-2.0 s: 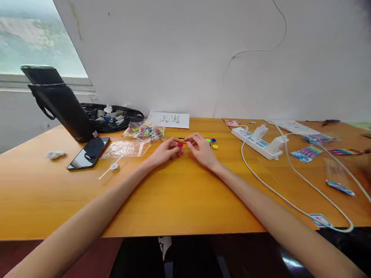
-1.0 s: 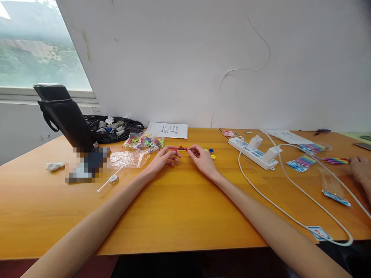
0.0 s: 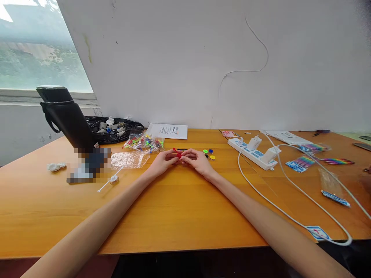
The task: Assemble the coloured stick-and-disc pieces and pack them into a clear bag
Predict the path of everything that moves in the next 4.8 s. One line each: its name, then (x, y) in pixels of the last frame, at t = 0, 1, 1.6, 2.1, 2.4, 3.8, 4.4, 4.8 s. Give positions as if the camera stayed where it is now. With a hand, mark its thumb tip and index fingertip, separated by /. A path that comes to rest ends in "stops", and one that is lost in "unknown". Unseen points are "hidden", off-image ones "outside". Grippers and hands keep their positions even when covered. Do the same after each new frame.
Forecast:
red disc: (179, 155) (181, 156) hidden hidden hidden (161, 150) (146, 162) (137, 168)
red stick: (178, 153) (179, 153) (179, 155) (178, 155) (179, 154) (161, 153) (130, 166) (130, 168)
left hand: (182, 158)/(184, 153) (182, 156)/(184, 155) (185, 157)/(187, 157) (185, 157)/(186, 158) (184, 158)/(186, 158) (162, 149)/(165, 151) (134, 169)/(129, 170) (133, 170)/(127, 172)
right hand: (182, 157)/(182, 156) (181, 158)/(176, 153) (182, 161)/(179, 161) (182, 161)/(182, 164) (181, 161)/(184, 165) (181, 160)/(178, 165) stops

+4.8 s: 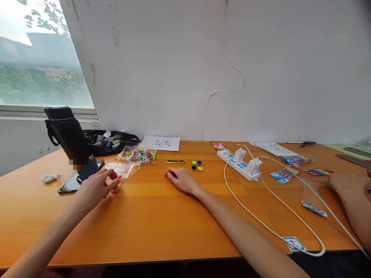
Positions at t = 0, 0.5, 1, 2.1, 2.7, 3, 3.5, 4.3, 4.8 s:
red disc: (125, 179) (114, 188) stops
red stick: (119, 179) (113, 188) stops
black disc: (194, 168) (194, 168) hidden (170, 168) (170, 168) (165, 163) stops
black stick: (176, 161) (176, 161) (176, 161) (176, 161) (176, 162) (169, 156) (165, 162) stops
left hand: (121, 181)/(115, 183) (161, 173)/(156, 178) (165, 172)/(161, 176) (169, 168)/(171, 169) (169, 167)/(171, 168) (164, 162)/(166, 159) (164, 162)/(167, 159) (166, 164)/(167, 158) (166, 164)/(169, 163)
right hand: (168, 174)/(166, 177) (170, 175)/(166, 178) (191, 166)/(188, 164) (185, 164)/(182, 163) (185, 163)/(182, 163) (176, 162)/(178, 161) (172, 168)/(171, 168) (171, 168)/(170, 167) (170, 171)/(168, 170)

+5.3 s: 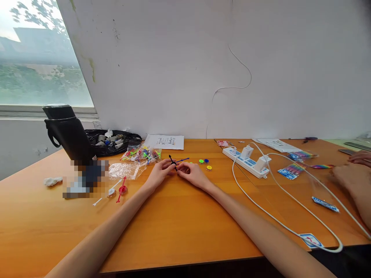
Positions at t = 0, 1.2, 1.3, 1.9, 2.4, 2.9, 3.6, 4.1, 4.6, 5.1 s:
black disc: (174, 163) (172, 163) (172, 164) (115, 169) (110, 186) (109, 188) hidden hidden (110, 187) (110, 187)
black stick: (173, 162) (172, 163) (172, 164) (115, 169) (110, 186) (106, 189) stops
left hand: (177, 164)/(177, 161) (174, 161)/(175, 163) (174, 161)/(175, 163) (122, 168)/(118, 168) (119, 183)/(115, 185) (114, 182)/(111, 182) (176, 167)/(173, 172) (175, 168)/(172, 173) (175, 168)/(172, 172) (178, 168)/(178, 166)
right hand: (178, 173)/(176, 172) (177, 173)/(176, 174) (178, 174)/(175, 174) (177, 175)/(176, 174) (178, 175)/(176, 175) (178, 175)/(176, 175) (179, 175)/(177, 176) (179, 173)/(176, 174) (203, 157)/(199, 157) (193, 158)/(192, 157)

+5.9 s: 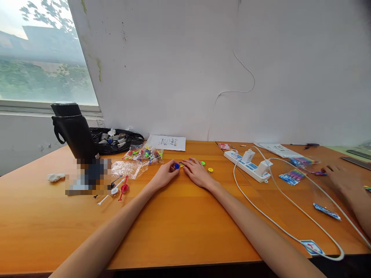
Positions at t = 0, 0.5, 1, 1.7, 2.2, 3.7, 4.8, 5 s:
left hand: (180, 170)/(180, 168) (179, 170)/(180, 168) (180, 168)/(180, 167) (182, 166)/(183, 163) (183, 168)/(185, 166) (184, 165)/(187, 175) stops
right hand: (184, 167)/(180, 163) (185, 166)/(182, 163) (188, 162)/(184, 158) (185, 161)/(184, 159) (180, 167)/(181, 166) (180, 166)/(179, 172) (181, 168)/(180, 172) (181, 166)/(179, 169)

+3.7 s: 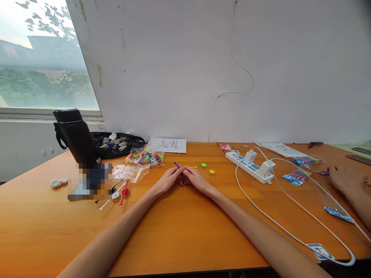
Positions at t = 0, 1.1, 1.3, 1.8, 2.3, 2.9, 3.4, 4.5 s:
blue disc: hidden hidden hidden (179, 165) (184, 174) hidden hidden (111, 187)
blue stick: (178, 167) (178, 168) (177, 167) (177, 164) (185, 178) (115, 181) (109, 171) (114, 183)
left hand: (185, 168)/(188, 178) (186, 169)/(189, 176) (185, 168)/(187, 175) (182, 165)/(182, 164) (187, 175)/(188, 174) (119, 182)/(115, 181) (113, 182)/(111, 181) (165, 176)/(166, 173)
right hand: (181, 170)/(180, 176) (182, 172)/(181, 175) (181, 169)/(180, 172) (187, 163)/(188, 169) (186, 164)/(187, 169) (187, 166)/(184, 168) (194, 161)/(190, 163) (189, 170)/(188, 168)

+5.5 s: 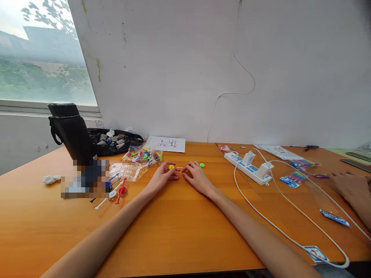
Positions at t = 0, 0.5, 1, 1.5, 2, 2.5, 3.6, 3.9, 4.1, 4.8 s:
yellow stick: (180, 169) (185, 161) (173, 167) (175, 167) (177, 166) (175, 166) (176, 166) (176, 165) (173, 164) (177, 169)
left hand: (178, 168)/(176, 166) (176, 164)/(176, 164) (181, 173)/(181, 171) (179, 175)/(180, 175) (181, 173)/(182, 176) (180, 172)/(180, 176) (182, 170)/(182, 173) (181, 169)/(182, 174) (177, 165)/(177, 166) (180, 169)/(181, 167)
right hand: (184, 173)/(182, 173) (188, 163)/(187, 164) (180, 170)/(178, 170) (179, 172)/(179, 172) (180, 171)/(181, 170) (181, 171)/(179, 171) (180, 168)/(174, 169) (181, 169)/(174, 170) (180, 169)/(177, 169) (186, 164)/(186, 163)

